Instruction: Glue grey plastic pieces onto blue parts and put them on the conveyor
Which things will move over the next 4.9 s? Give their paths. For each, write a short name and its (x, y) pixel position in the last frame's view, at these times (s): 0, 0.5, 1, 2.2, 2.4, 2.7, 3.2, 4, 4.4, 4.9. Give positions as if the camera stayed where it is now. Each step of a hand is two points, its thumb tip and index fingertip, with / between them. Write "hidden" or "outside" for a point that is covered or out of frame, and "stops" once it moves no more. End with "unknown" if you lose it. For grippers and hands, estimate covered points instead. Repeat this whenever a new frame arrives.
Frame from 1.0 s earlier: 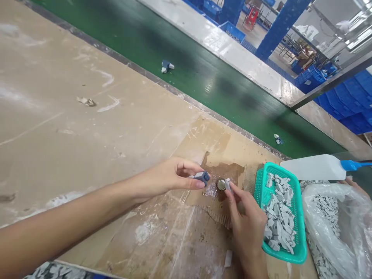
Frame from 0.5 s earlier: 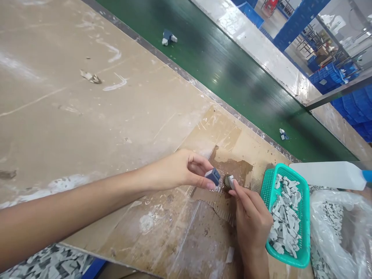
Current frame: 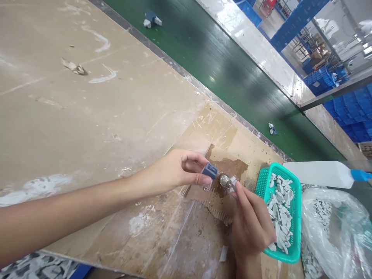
blue plastic part: (210, 171) (213, 185) (217, 196) (204, 179) (200, 161) (212, 143) (221, 61) (191, 46) stops
blue plastic part: (271, 129) (271, 129) (271, 129) (271, 129) (271, 129) (271, 129) (271, 129) (260, 96) (211, 166) (224, 161)
small grey plastic piece: (233, 182) (234, 184) (227, 199) (207, 168) (202, 150) (216, 147) (223, 67) hidden hidden hidden
small grey plastic piece: hidden hidden hidden hidden hidden hidden hidden (251, 229) (234, 199) (232, 184)
left hand: (214, 185)/(213, 175) (217, 199)/(214, 186) (220, 208)/(222, 196) (215, 178)/(211, 165) (201, 165)/(202, 150) (212, 150)/(214, 138) (227, 67)/(217, 66) (226, 93)/(233, 91) (212, 146)/(218, 148) (227, 167)/(222, 159)
right hand: (239, 197)/(238, 188) (242, 196)/(237, 185) (234, 210)/(231, 203) (255, 211)/(250, 195) (307, 205)/(298, 190) (296, 196)/(288, 184) (267, 180)/(267, 180) (258, 239)/(244, 225) (237, 210)/(227, 193) (237, 196)/(233, 182)

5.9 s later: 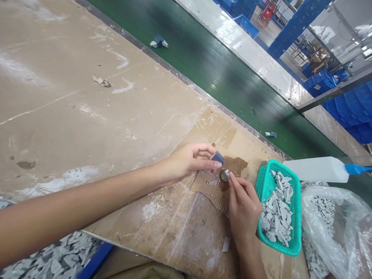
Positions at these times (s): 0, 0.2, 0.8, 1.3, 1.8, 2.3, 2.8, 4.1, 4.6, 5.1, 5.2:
blue plastic part: (217, 159) (218, 163) (216, 176) (217, 182) (217, 188) (213, 184) (211, 181) (188, 69) (169, 52) stops
blue plastic part: (272, 135) (272, 135) (272, 135) (272, 135) (272, 135) (272, 135) (272, 135) (272, 135) (284, 121) (285, 196) (279, 196)
small grey plastic piece: (227, 174) (233, 174) (231, 175) (228, 185) (225, 189) (221, 186) (223, 187) hidden hidden hidden hidden
left hand: (225, 167)/(220, 162) (225, 172)/(220, 166) (222, 188)/(222, 179) (223, 194)/(223, 186) (222, 200)/(228, 198) (217, 193)/(228, 196) (219, 193)/(233, 184) (226, 82)/(213, 67) (242, 111)/(233, 102) (245, 181)/(233, 167) (244, 181)/(235, 169)
right hand: (234, 186)/(229, 173) (239, 186)/(237, 172) (239, 187)/(235, 175) (234, 197)/(234, 186) (233, 201)/(231, 191) (228, 203)/(226, 187) (233, 204)/(231, 189) (303, 198)/(301, 186) (264, 198)/(259, 184) (297, 200)/(289, 186) (300, 201)/(290, 189)

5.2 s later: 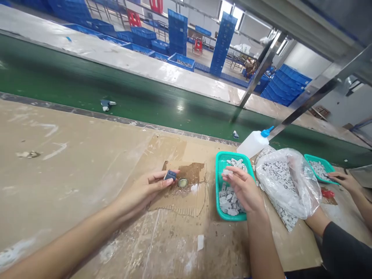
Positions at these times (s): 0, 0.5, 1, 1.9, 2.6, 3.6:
blue plastic part: (170, 176) (159, 172) (166, 172) (167, 173) (181, 193) (171, 195)
small grey plastic piece: (227, 173) (187, 181) (182, 181) (180, 177) (169, 185) (159, 185)
left hand: (177, 179)/(178, 173) (162, 178)/(164, 172) (162, 175)/(164, 173) (152, 170)/(157, 168) (170, 196)/(172, 186) (168, 191)/(166, 191)
right hand: (229, 172)/(227, 167) (187, 185)/(189, 176) (187, 187)/(182, 180) (190, 183)/(178, 176) (176, 191)/(169, 183) (173, 195)/(155, 180)

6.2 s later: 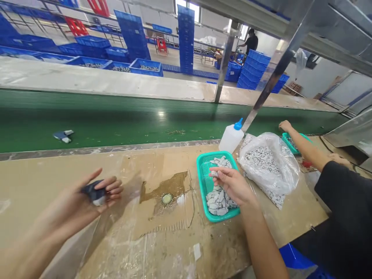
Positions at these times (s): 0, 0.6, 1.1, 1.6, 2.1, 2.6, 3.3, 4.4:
blue plastic part: hidden (117, 198) (115, 199) (116, 198) (125, 198) (132, 196) (131, 199) (133, 220)
small grey plastic piece: (214, 174) (197, 178) (168, 207) (164, 211) (170, 195) (161, 200) (158, 198) (143, 215)
right hand: (215, 171)/(208, 170) (198, 175)/(195, 173) (170, 206)/(169, 202) (159, 217)/(158, 211) (171, 199)/(169, 192) (167, 205)/(161, 198) (169, 204)/(152, 198) (159, 219)/(138, 214)

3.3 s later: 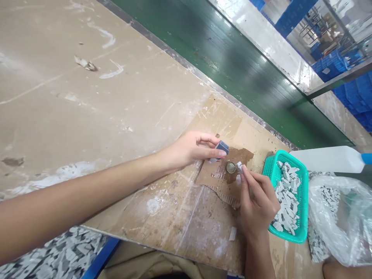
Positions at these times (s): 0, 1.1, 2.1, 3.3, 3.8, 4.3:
blue plastic part: (221, 148) (231, 179) (226, 177) (205, 138) (219, 85) (218, 71)
small grey plastic piece: (239, 166) (237, 178) (231, 173) (228, 136) (239, 86) (237, 75)
left hand: (228, 158)/(226, 153) (237, 189)/(238, 182) (231, 183)/(235, 179) (228, 138)/(226, 134) (236, 81)/(239, 92) (243, 73)/(236, 67)
right hand: (242, 179)/(241, 165) (242, 192)/(245, 179) (237, 193)/(241, 175) (300, 185)/(285, 170) (277, 196)/(265, 184) (280, 196)/(270, 190)

